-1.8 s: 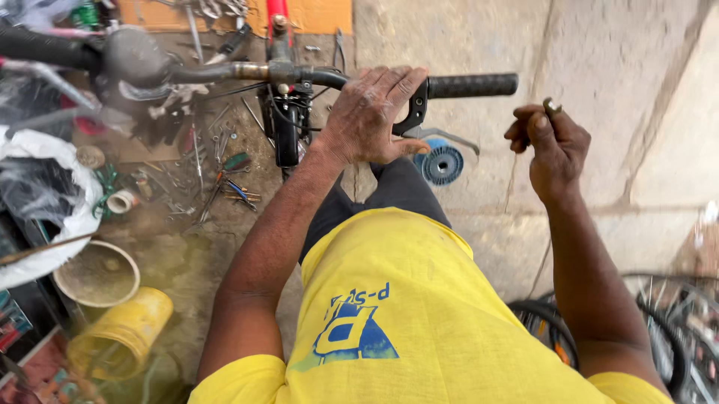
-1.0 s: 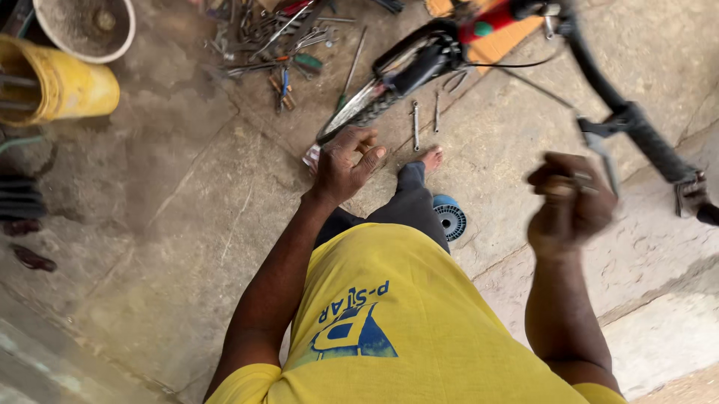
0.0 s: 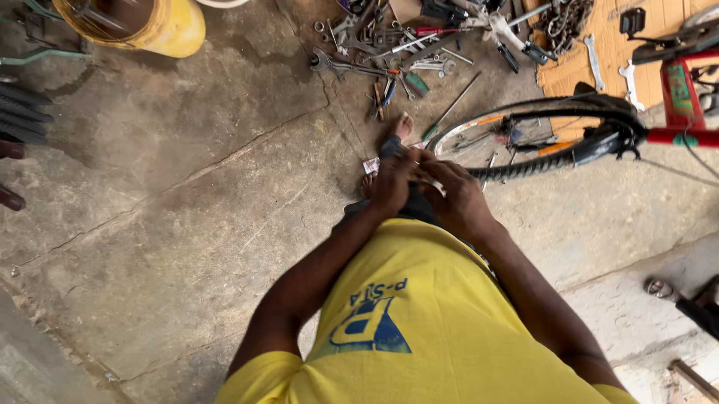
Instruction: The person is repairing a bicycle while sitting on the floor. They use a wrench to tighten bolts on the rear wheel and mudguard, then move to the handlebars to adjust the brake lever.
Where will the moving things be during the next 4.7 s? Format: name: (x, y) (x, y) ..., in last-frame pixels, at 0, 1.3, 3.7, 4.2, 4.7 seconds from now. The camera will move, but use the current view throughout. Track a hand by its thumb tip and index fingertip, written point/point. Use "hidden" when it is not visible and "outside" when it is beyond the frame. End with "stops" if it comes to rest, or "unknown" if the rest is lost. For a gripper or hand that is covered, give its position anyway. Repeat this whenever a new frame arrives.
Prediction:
small silver open-ended wrench: (420, 171) (336, 86) (328, 57) stops
small red-handled tool: hidden hidden hidden (343, 32) (328, 18)
left hand: (411, 152)/(421, 156) (342, 83)/(339, 92) (336, 54)/(338, 62) (337, 51)/(339, 59) (336, 49)/(337, 56)
right hand: (422, 187)/(422, 163) (369, 16)/(366, 26) unknown

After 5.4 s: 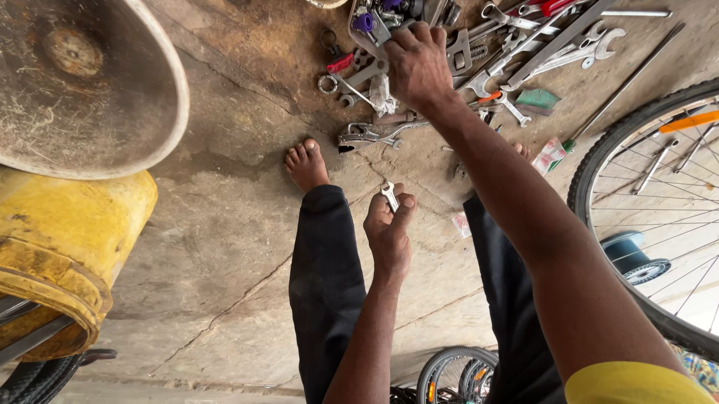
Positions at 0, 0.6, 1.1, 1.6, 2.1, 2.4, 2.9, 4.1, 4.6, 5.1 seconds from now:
long wooden handle: hidden hidden hidden hidden (271, 27) (328, 59) (430, 65) (245, 40) stops
left hand: (408, 201)/(404, 190) (413, 200)/(411, 190) (411, 197)/(410, 187) (414, 201)/(412, 192) (411, 202)/(412, 194) (414, 203)/(413, 195) (414, 204)/(413, 198) (394, 203)/(397, 205) stops
right hand: (395, 59)/(390, 52) (369, 50)/(402, 5) (366, 39)/(388, 7) (375, 44)/(351, 17) (410, 9)/outside (425, 37)/outside (453, 20)/(463, 9) (406, 43)/(399, 22) (409, 25)/outside (397, 32)/(390, 2)

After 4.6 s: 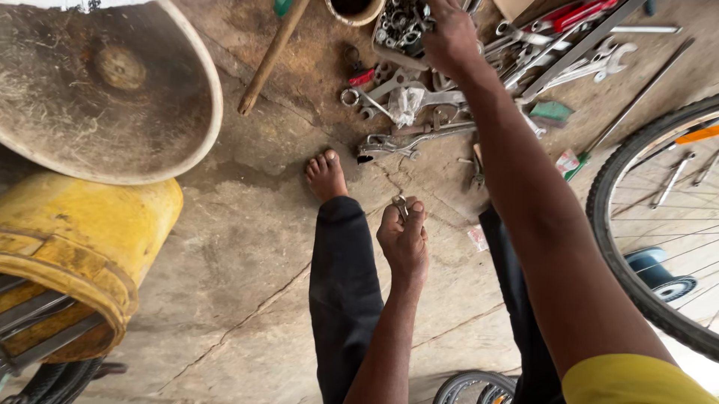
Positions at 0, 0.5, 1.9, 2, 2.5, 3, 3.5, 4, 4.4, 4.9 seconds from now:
small silver open-ended wrench: (402, 210) (402, 207) (408, 201) (408, 200) (410, 193) (424, 176) (417, 176) stops
left hand: (418, 204)/(418, 201) (419, 203)/(421, 202) (424, 201)/(420, 192) (423, 201)/(419, 191) (408, 195)/(410, 176) (404, 187)/(417, 159) (394, 188)/(410, 160) (392, 186)/(410, 158) (394, 186)/(411, 160) (399, 189)/(411, 164)
right hand: (426, 38)/outside (415, 45)/(408, 17) (399, 51)/(415, 10) (403, 60)/(406, 16) (428, 48)/(424, 15) (403, 81)/(392, 74) (422, 70)/(413, 60) (432, 56)/(424, 31) (390, 62)/(377, 46) (419, 58)/(420, 8)

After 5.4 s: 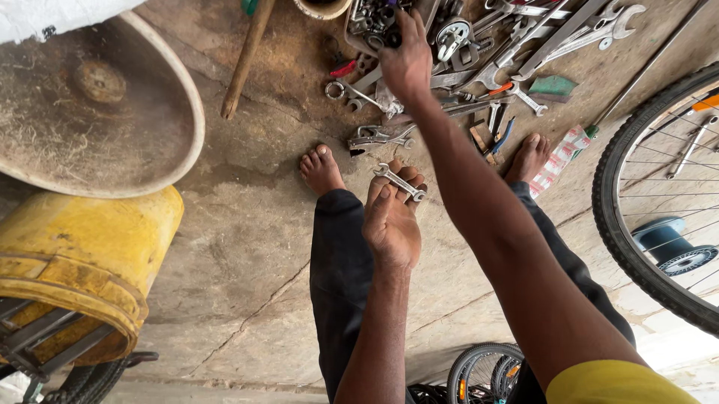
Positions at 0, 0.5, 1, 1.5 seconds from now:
right hand: (389, 41)/(389, 4) (392, 70)/(384, 61) (417, 21)/outside (386, 40)/(383, 9)

